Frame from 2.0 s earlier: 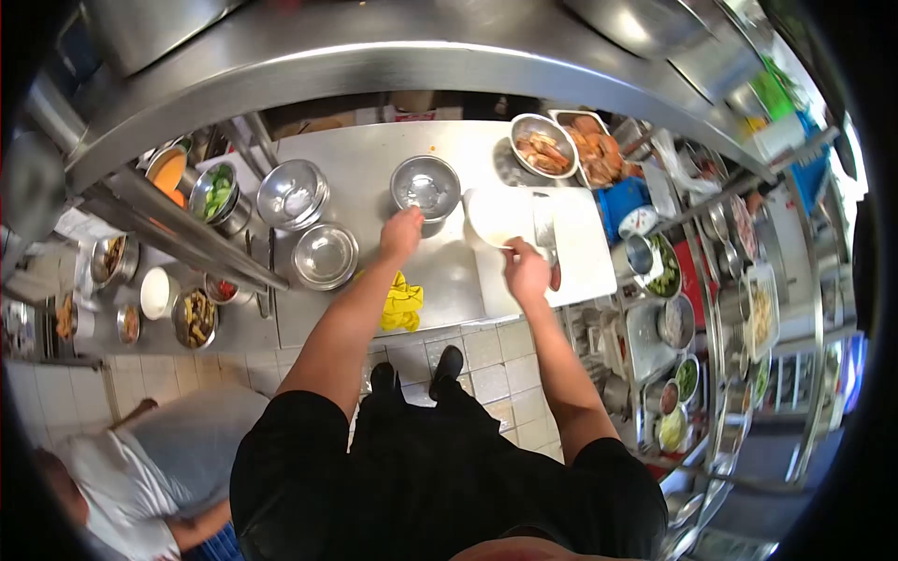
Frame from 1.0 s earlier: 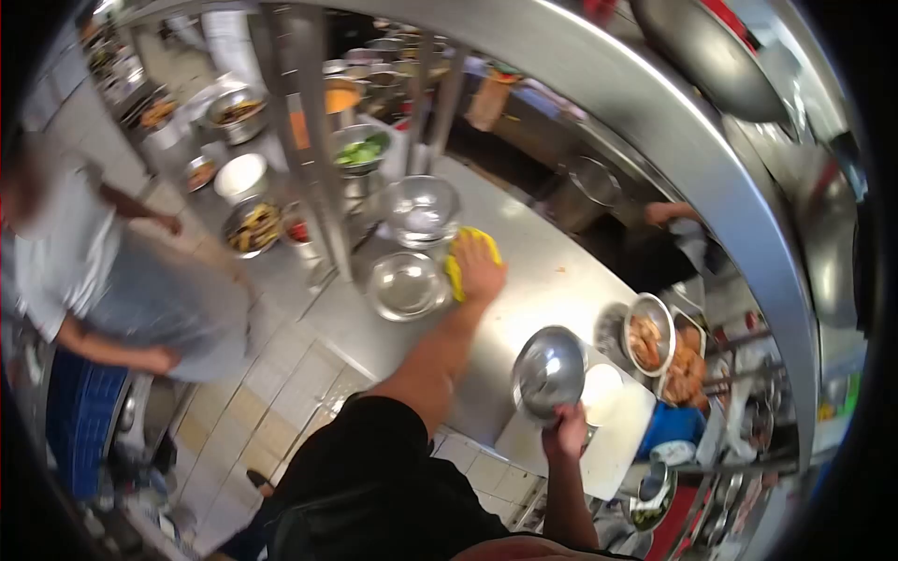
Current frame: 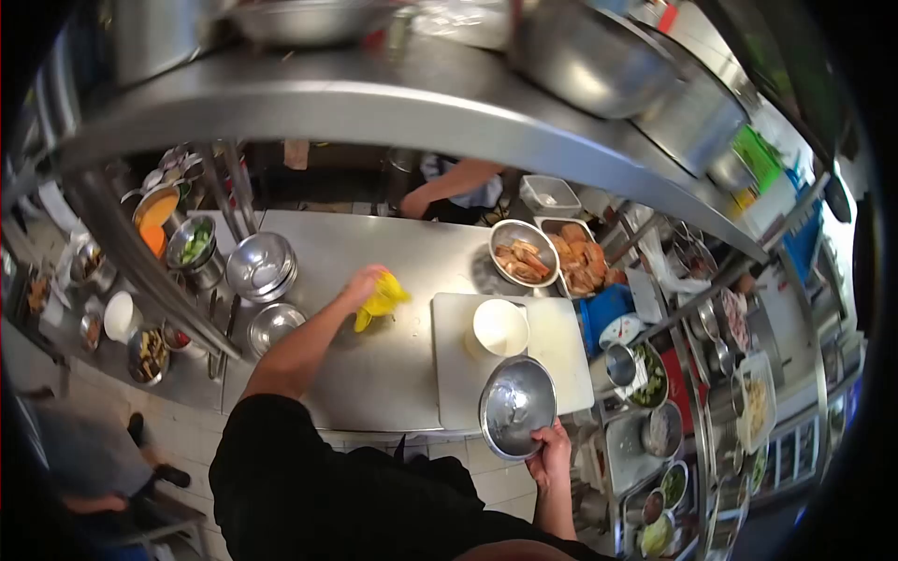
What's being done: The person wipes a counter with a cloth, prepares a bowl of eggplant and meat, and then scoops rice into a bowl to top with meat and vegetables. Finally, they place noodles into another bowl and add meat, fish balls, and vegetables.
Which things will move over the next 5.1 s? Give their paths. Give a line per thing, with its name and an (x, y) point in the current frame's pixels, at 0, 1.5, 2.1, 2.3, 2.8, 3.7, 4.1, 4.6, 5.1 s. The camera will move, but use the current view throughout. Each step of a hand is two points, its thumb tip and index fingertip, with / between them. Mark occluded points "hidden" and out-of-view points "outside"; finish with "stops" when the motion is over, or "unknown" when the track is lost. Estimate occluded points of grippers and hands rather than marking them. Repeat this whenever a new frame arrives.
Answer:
empty steel mixing bowl: (518, 407) (544, 546) (507, 540) (515, 547) (396, 345) hidden hidden hidden hidden
white plastic tub: (498, 328) (498, 328) (498, 328) (498, 328) (498, 328) (498, 328) (498, 328) (390, 243) (376, 245)
yellow cloth: (380, 297) (345, 308) (404, 374) (354, 357) (393, 412) (345, 374) stops
left hand: (377, 273)/(386, 273) (345, 305)/(348, 293) (418, 371)/(427, 369) (366, 355)/(375, 342) (395, 422)/(407, 422) (341, 380)/(345, 356) (313, 469)/(304, 452) outside (155, 473)/(166, 472)
right hand: (536, 435)/(539, 413) outside/(554, 549) outside/(521, 551) outside/(528, 554) (429, 369)/(430, 362) (455, 280)/(437, 246) (495, 300)/(489, 293) (413, 237)/(414, 236) (356, 297)/(366, 325)

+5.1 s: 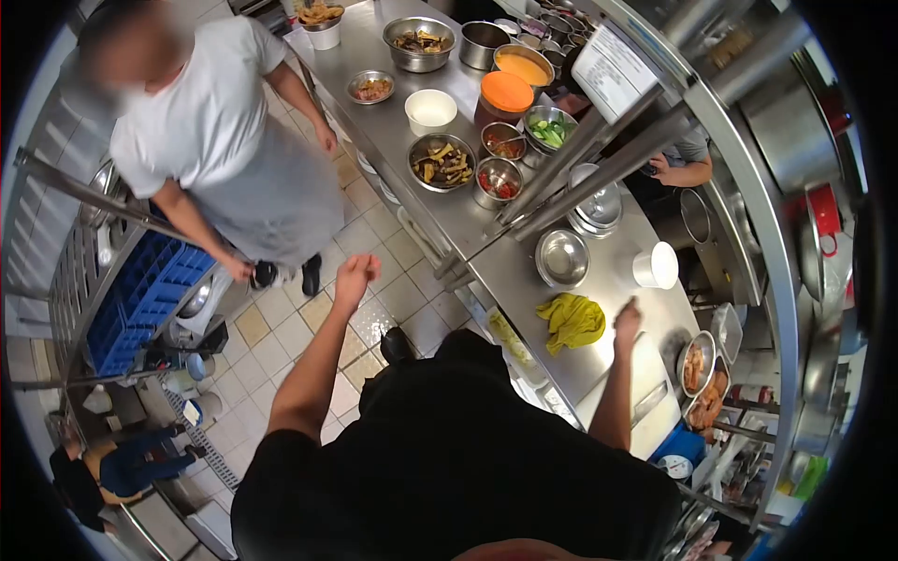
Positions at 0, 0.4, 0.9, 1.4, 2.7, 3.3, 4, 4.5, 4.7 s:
steel colander for eggplant: (418, 42) (418, 42) (418, 42) (421, 41) (455, 116) (464, 104) (418, 31) stops
steel bowl of eggplant: (442, 163) (442, 163) (442, 163) (443, 164) (429, 135) stops
left hand: (365, 254)/(376, 262) (364, 110)/(367, 117) (360, 42)/(349, 46) (395, 34)/(394, 38) (414, 109)/(423, 102) (419, 97)/(423, 94) (394, 35)/(397, 36) (355, 77)/(355, 83) (352, 86)/(355, 90)
right hand: (634, 298)/(621, 317) (492, 248)/(489, 241) (451, 181)/(454, 196) (444, 180)/(449, 189) (414, 128)/(454, 111) (418, 144)/(436, 132) (477, 145)/(486, 139) (471, 125)/(494, 148) (474, 120)/(495, 143)

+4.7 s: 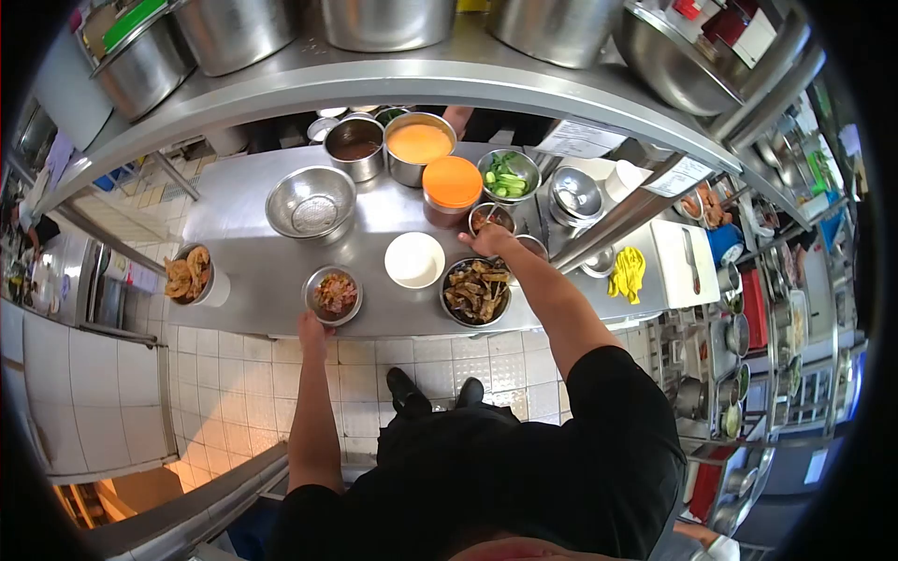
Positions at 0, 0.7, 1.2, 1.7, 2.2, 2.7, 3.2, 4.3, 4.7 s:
steel bowl of eggplant: (476, 290) (476, 290) (476, 290) (476, 290) (476, 290) (476, 290) (476, 290) (501, 313) (605, 310)
small steel bowl of chopped meat: (334, 295) (325, 303) (346, 287) (476, 257) (510, 258) (511, 289) (517, 311) (651, 251) (646, 235)
metal condiment spoon: (491, 215) (488, 216) (485, 220) (476, 231) (486, 224) (495, 218) stops
left hand: (313, 311)/(316, 309) (309, 326)/(308, 327) (325, 310)/(323, 310) (451, 269)/(446, 270) (490, 271)/(484, 270) (490, 296)/(485, 296) (488, 308)/(485, 306) (481, 338)/(478, 343) (574, 326)/(571, 329)
right hand: (461, 235)/(482, 231) (473, 213)/(481, 226) (488, 209)/(485, 214) (490, 231)/(481, 233) (530, 246)/(524, 242) (541, 286)/(540, 281) (556, 310)/(553, 305) (660, 262)/(656, 262) (638, 278)/(646, 268)

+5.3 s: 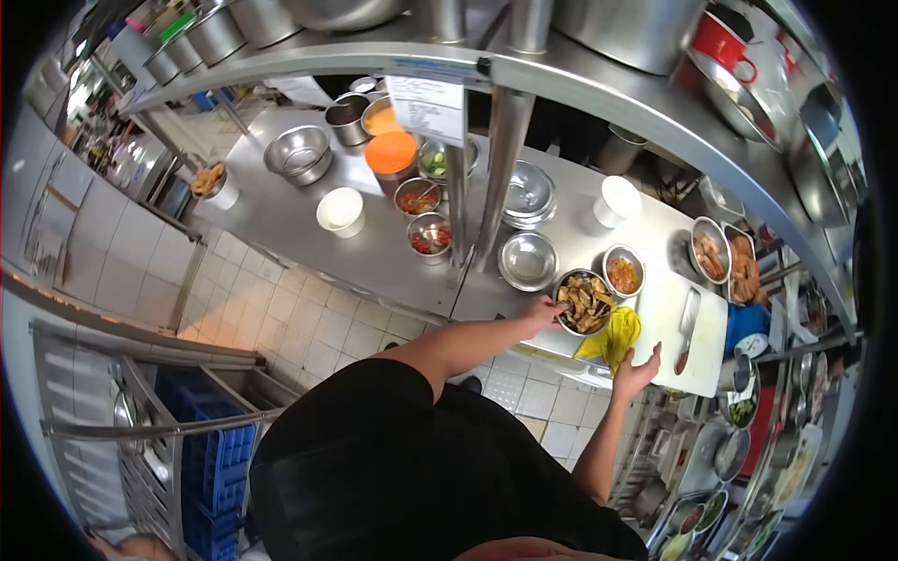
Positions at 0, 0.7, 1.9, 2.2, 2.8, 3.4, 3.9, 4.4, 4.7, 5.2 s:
steel colander for eggplant: (297, 153) (297, 153) (297, 153) (297, 153) (297, 153) (297, 153) (297, 153) (300, 157) (323, 162) (326, 161)
small steel bowl of chopped meat: (623, 271) (623, 271) (623, 271) (623, 271) (622, 274) (588, 298) stops
left hand: (566, 305)/(558, 308) (318, 367)/(316, 369) (337, 282)/(337, 288) (335, 315)/(335, 317) (361, 349)/(361, 351) (331, 322)/(329, 324) (261, 224)/(258, 217) (287, 185)/(279, 178) (298, 193)/(291, 175) (240, 331)/(240, 334)
right hand: (635, 352)/(661, 344) (494, 332)/(492, 325) (569, 305)/(571, 307) (628, 304)/(624, 307) (641, 291)/(638, 295) (608, 289)/(607, 293) (359, 271)/(363, 268) (335, 313)/(351, 309) (396, 337)/(404, 335) (431, 426)/(434, 430)

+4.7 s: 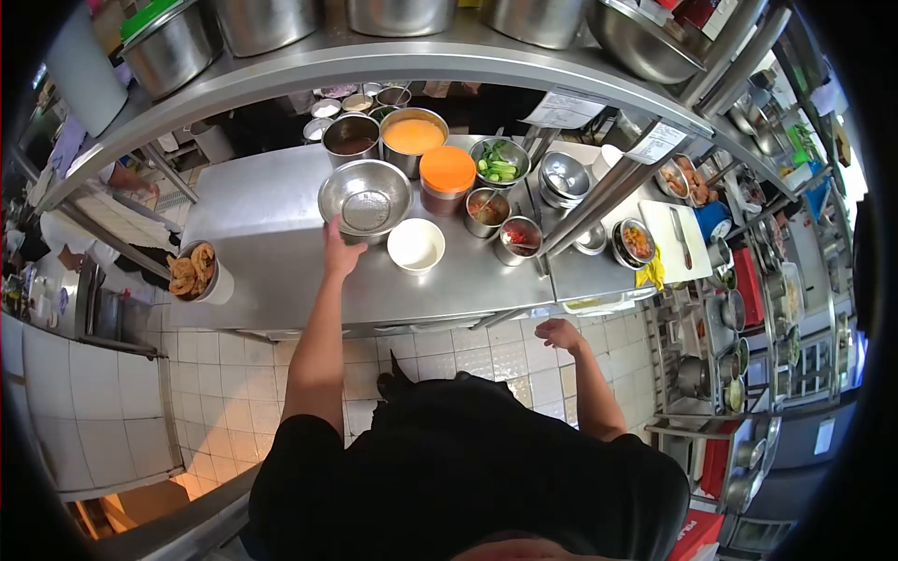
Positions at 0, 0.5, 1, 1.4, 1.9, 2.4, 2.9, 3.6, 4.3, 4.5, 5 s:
steel colander for rice: hidden hidden hidden hidden hidden hidden (764, 458) (764, 458) (775, 460) (782, 460) (781, 465)
left hand: (362, 243)/(339, 224) (325, 436)/(323, 440) (358, 396)/(357, 405) (366, 435)/(364, 435) (411, 394)/(407, 392) (480, 431)/(476, 430) (642, 417)/(642, 417) (767, 446)/(766, 444) (777, 453)/(780, 450) (775, 455)/(779, 450) (767, 449)/(771, 444)
right hand: (539, 338)/(537, 333) (570, 397)/(569, 400) (550, 330)/(554, 334) (562, 394)/(567, 399) (576, 476)/(574, 477) (584, 534)/(585, 529) (691, 485)/(688, 484) (763, 490)/(762, 491) (775, 470)/(776, 468) (781, 470)/(782, 469) (774, 476)/(775, 476)

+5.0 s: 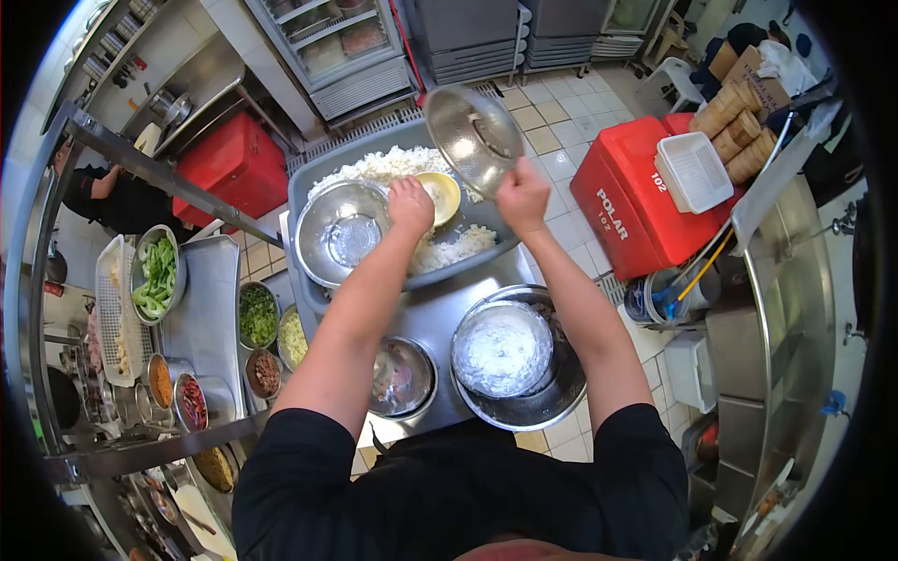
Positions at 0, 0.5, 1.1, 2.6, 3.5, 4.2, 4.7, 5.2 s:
steel colander for rice: (473, 140) (506, 156) (502, 157) (550, 155) (505, 163) (507, 163) (554, 153) (438, 202)
yellow plastic scoop bowl: (434, 199) (454, 217) (420, 163) (404, 168) (391, 172) (476, 232) (436, 205) (355, 128)
left hand: (417, 201)/(406, 178) (437, 193)/(436, 186) (408, 165)/(409, 151) (401, 193)/(404, 180) (382, 156)/(374, 149) (455, 227)/(460, 210) (418, 230)/(426, 216) (329, 163)/(317, 130)
right hand: (515, 172)/(513, 170) (540, 190)/(549, 181) (538, 193)/(543, 184) (577, 191)/(562, 184) (533, 205)/(533, 195) (532, 207)/(534, 205) (584, 203)/(585, 192) (486, 236)/(490, 195)

